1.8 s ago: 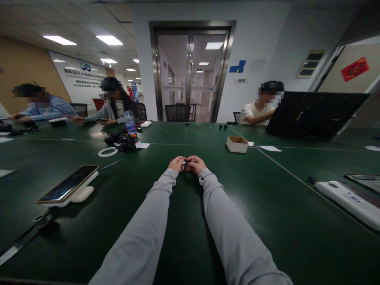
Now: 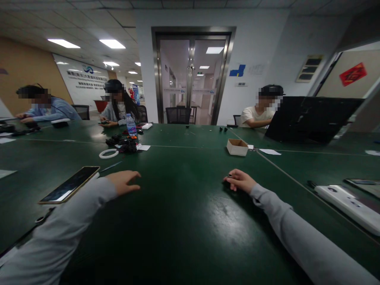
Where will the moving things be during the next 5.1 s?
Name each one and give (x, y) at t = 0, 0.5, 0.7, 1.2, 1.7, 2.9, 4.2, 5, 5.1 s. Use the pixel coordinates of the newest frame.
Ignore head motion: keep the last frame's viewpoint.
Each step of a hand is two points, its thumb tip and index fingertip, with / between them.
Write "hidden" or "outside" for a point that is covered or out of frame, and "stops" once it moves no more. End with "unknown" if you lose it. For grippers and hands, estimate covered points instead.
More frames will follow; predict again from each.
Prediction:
small black ball-head mount: (228, 180) (281, 203) (281, 203) (281, 204) (282, 203) (282, 204) stops
small black ball-head mount: (43, 219) (43, 219) (57, 215) (83, 209) (150, 171) (182, 165) stops
right hand: (227, 179)/(230, 176) (286, 202)/(280, 196) (288, 203)/(280, 196) (286, 201)/(278, 197) (286, 202)/(279, 197) (287, 204)/(280, 196) (199, 165)/(200, 160) (186, 160)/(186, 157) (187, 160)/(187, 157)

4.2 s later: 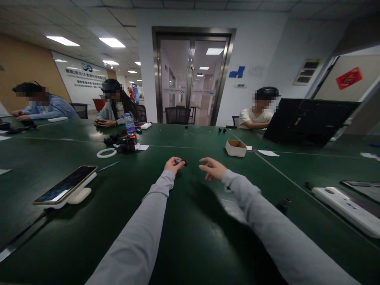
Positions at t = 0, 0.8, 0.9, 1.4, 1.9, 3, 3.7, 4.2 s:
left hand: (186, 163)/(181, 161) (181, 159)/(179, 159) (181, 159)/(179, 159) (181, 159)/(179, 160) (180, 159)/(178, 161) (178, 157)/(177, 166) (182, 160)/(179, 161) (181, 159)/(179, 158)
right hand: (198, 166)/(199, 161) (185, 161)/(185, 158) stops

